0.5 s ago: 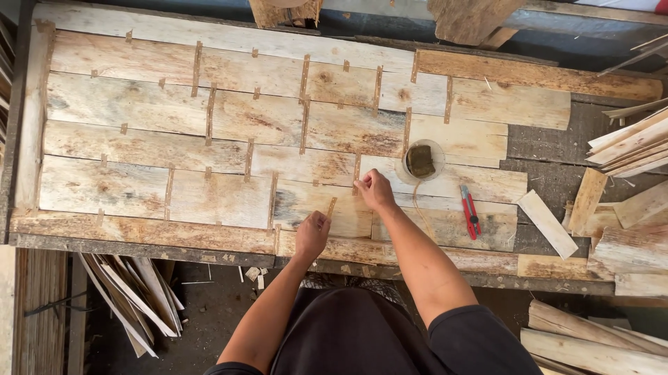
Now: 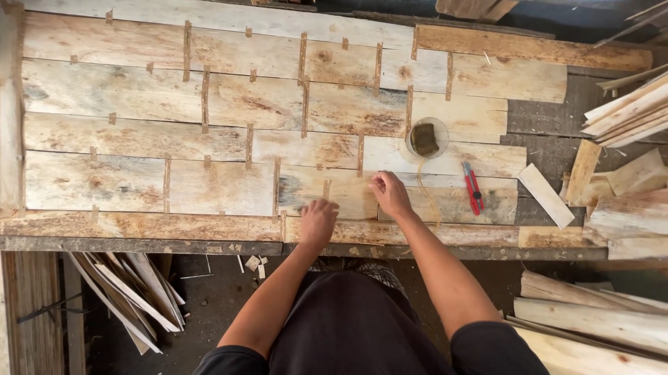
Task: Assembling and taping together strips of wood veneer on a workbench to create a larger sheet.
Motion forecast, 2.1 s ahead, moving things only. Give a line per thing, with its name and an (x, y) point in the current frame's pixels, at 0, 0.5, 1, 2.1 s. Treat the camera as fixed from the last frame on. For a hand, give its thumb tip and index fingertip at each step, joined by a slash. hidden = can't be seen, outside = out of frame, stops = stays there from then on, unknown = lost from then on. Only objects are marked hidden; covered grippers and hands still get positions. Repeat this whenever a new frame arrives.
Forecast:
left hand: (336, 212)/(333, 204) (342, 235)/(350, 221) (345, 232)/(348, 218) (341, 230)/(347, 220)
right hand: (369, 185)/(375, 182) (381, 227)/(389, 223) (380, 227)/(390, 226) (376, 194)/(375, 176)

